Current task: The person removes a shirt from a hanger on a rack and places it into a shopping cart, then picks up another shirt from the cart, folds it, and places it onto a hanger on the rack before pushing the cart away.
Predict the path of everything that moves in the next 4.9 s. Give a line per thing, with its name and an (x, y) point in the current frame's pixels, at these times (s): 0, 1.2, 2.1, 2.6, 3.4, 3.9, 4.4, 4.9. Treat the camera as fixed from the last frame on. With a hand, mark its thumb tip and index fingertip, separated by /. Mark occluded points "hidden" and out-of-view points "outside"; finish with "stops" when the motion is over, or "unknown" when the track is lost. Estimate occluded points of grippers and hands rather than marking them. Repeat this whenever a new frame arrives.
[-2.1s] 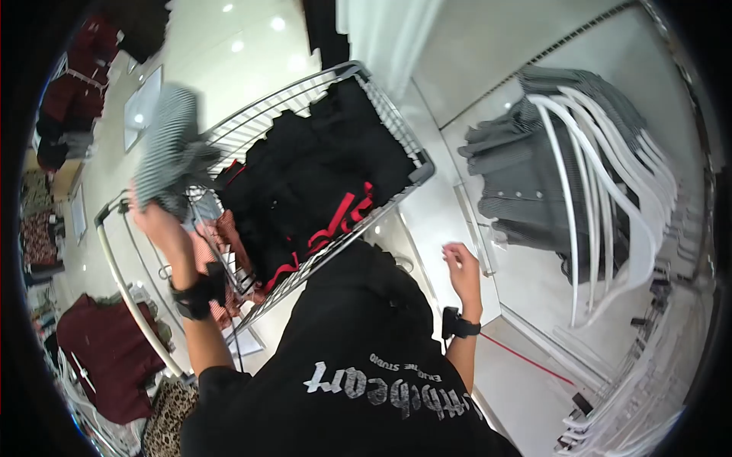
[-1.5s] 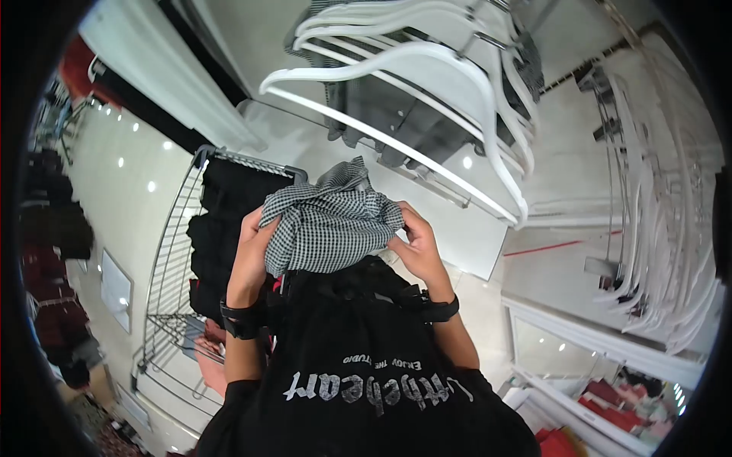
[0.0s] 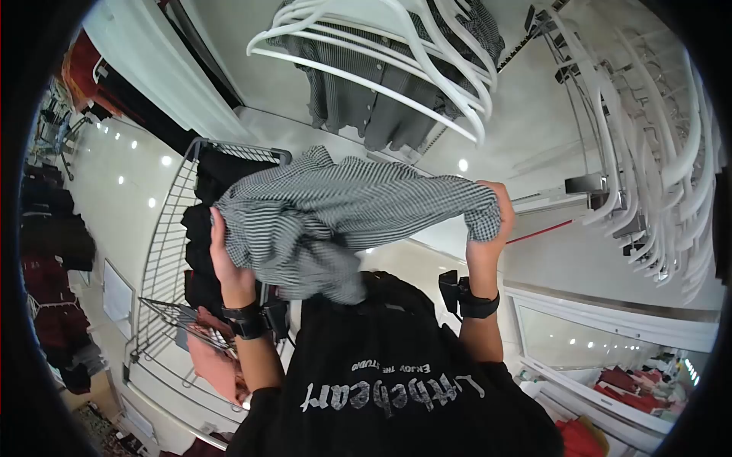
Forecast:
black and white checked shirt: (332, 217) (302, 204) (295, 161) (318, 150) (333, 163) (372, 161) (413, 129) (425, 84)
left hand: (212, 214)/(231, 196) (240, 147)/(259, 144) (268, 133)/(273, 121) (299, 153)/(301, 137) (340, 155)/(339, 153) (315, 150)/(326, 135) (350, 107)/(361, 96) (333, 43)/(354, 44)
right hand: (463, 204)/(472, 187) (423, 198)/(419, 174) (323, 152)/(318, 149) (336, 145)/(322, 140) (348, 168)/(351, 137) (462, 173)/(464, 143) (490, 123)/(487, 102) (495, 90)/(490, 69)

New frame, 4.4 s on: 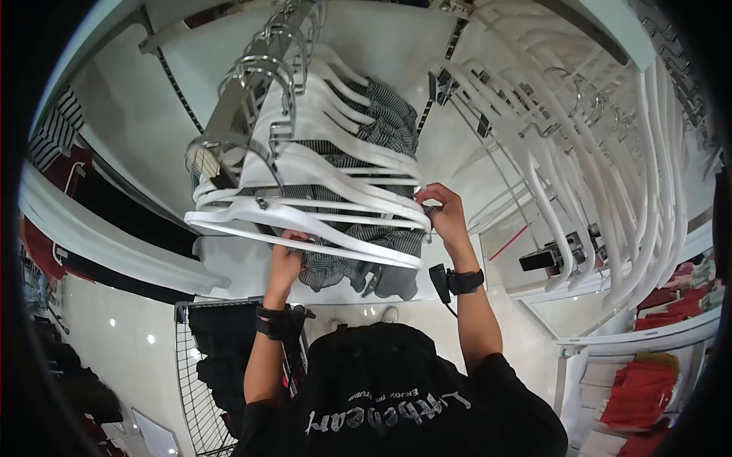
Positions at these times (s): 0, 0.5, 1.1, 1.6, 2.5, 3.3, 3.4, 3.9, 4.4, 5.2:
black and white checked shirt: (364, 254) (356, 204) (363, 212) (368, 220) (369, 220) (368, 215) (369, 219) (364, 219) (355, 208) (283, 230)
left hand: (299, 252)/(304, 238) (256, 197)/(275, 189) (278, 207)/(285, 188) (289, 195)/(298, 183) (269, 200)/(278, 185) (275, 201)/(276, 195) (275, 205)/(278, 199) (295, 202)/(304, 191) (263, 199)/(275, 186) (200, 196)/(192, 173)
right hand: (430, 213)/(420, 195) (423, 174)/(410, 153) (430, 173)/(420, 162) (437, 184)/(433, 171) (431, 159)/(424, 146) (429, 163)/(419, 153) (428, 161)/(419, 152) (428, 158)/(421, 148) (399, 131)/(388, 122) (305, 106)/(297, 89)

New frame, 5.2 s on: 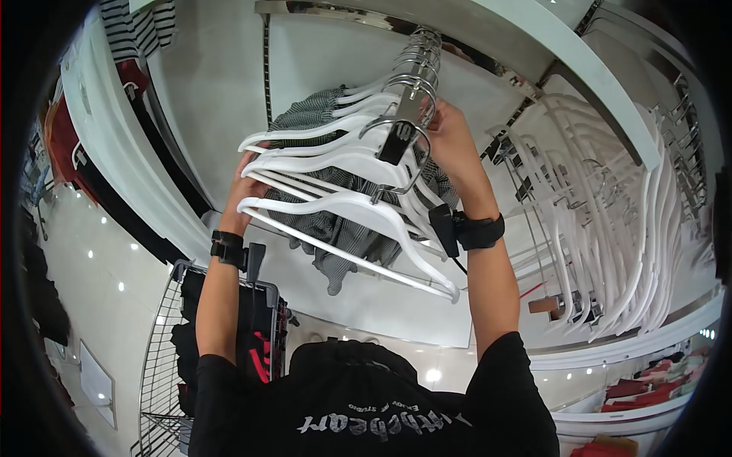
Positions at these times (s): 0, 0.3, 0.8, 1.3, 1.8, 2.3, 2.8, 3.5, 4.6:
black and white checked shirt: (343, 223) (332, 219) (327, 207) (312, 203) (313, 203) (312, 197) (336, 201) (354, 212) (362, 205)
left hand: (266, 165)/(265, 141) (252, 165)/(256, 144) (238, 147)/(237, 130) (220, 151)/(235, 133) (211, 143)/(213, 129) (215, 145)/(219, 138) (261, 119)/(266, 105) (264, 165)/(266, 156) (278, 144)/(283, 126)
right hand: (410, 128)/(407, 112) (405, 119)/(402, 96) (408, 116)/(396, 93) (408, 129)/(395, 117) (421, 153)/(410, 150) (423, 171)/(411, 167) (435, 180)/(422, 178) (449, 215)/(447, 209) (465, 199)/(465, 184)

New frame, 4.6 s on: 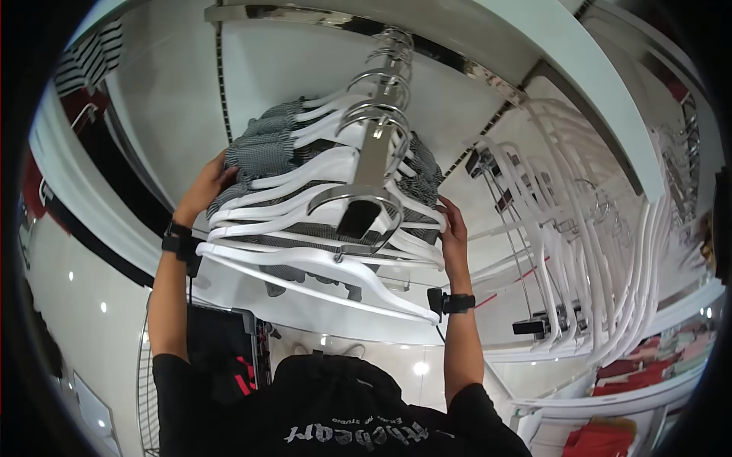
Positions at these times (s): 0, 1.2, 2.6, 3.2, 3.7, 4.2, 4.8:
black and white checked shirt: (332, 223) (315, 241) stops
red and white checked shirt: hidden outside outside outside hidden (229, 347) (334, 380)
left hand: (236, 170)/(239, 148) (221, 336)/(222, 332) outside outside unknown
right hand: (441, 215)/(440, 199) (423, 236)/(433, 219) (346, 336)/(341, 337) (357, 344)/(353, 347) (315, 329)/(313, 328) (273, 373)/(270, 333) (368, 353)/(350, 357)

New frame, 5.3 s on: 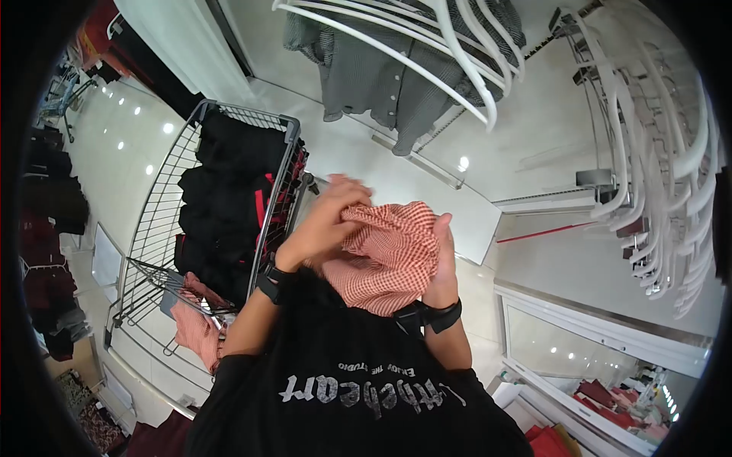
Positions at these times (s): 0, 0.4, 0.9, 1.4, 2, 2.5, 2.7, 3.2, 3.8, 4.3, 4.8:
red and white checked shirt: (383, 254) (365, 217) (385, 196) (395, 180) (344, 179) (388, 200) (397, 214) (402, 206) (443, 147) (450, 103) (448, 94)
left hand: (359, 215)/(371, 198) (286, 176)/(300, 152) (293, 147)/(304, 131) (337, 137)/(343, 124) (331, 129)/(353, 115) (395, 163)/(407, 152) (395, 192)/(396, 162) (366, 192)/(368, 181) (399, 115)/(396, 111) (423, 68)/(417, 74) (425, 55)/(427, 51)
right hand: (440, 213)/(404, 208) (454, 227)/(465, 227) (475, 237)/(477, 230) (480, 216)/(510, 197) (377, 244)/(386, 222) (350, 244)/(350, 229) (366, 227)/(372, 212) (455, 178)/(466, 179) (514, 123)/(521, 120) (528, 85)/(531, 85) (535, 68)/(530, 63)

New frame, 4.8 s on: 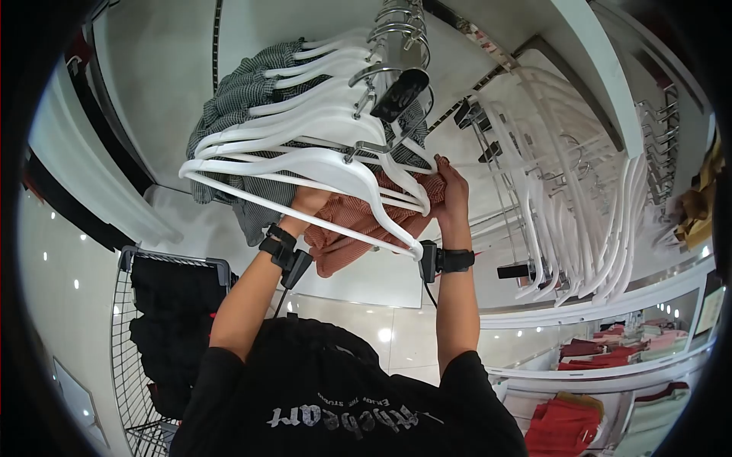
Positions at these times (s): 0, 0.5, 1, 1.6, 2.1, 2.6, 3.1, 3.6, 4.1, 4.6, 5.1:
red and white checked shirt: (366, 217) (338, 208) (284, 189) (259, 168) (258, 164) (258, 151) (247, 158) (287, 189) (346, 191) (342, 192) (282, 188)
left hand: (337, 181)/(336, 173) (278, 165)/(285, 163) (221, 151)/(231, 140) (191, 119)/(201, 112) (185, 102)/(194, 103) (187, 88)/(196, 92) (180, 77)/(170, 87) (243, 78)/(231, 78) (273, 99)/(276, 95) (223, 116)/(224, 105) (182, 306)/(184, 304)
right hand: (443, 165)/(436, 158) (410, 133)/(414, 128) (400, 89)/(398, 78) (365, 74)/(379, 55) (359, 69)/(367, 63) (372, 63)/(377, 68) (383, 97)/(392, 68) (409, 175)/(414, 163) (414, 204)/(415, 199) (414, 212)/(415, 218) (371, 259)/(368, 258)

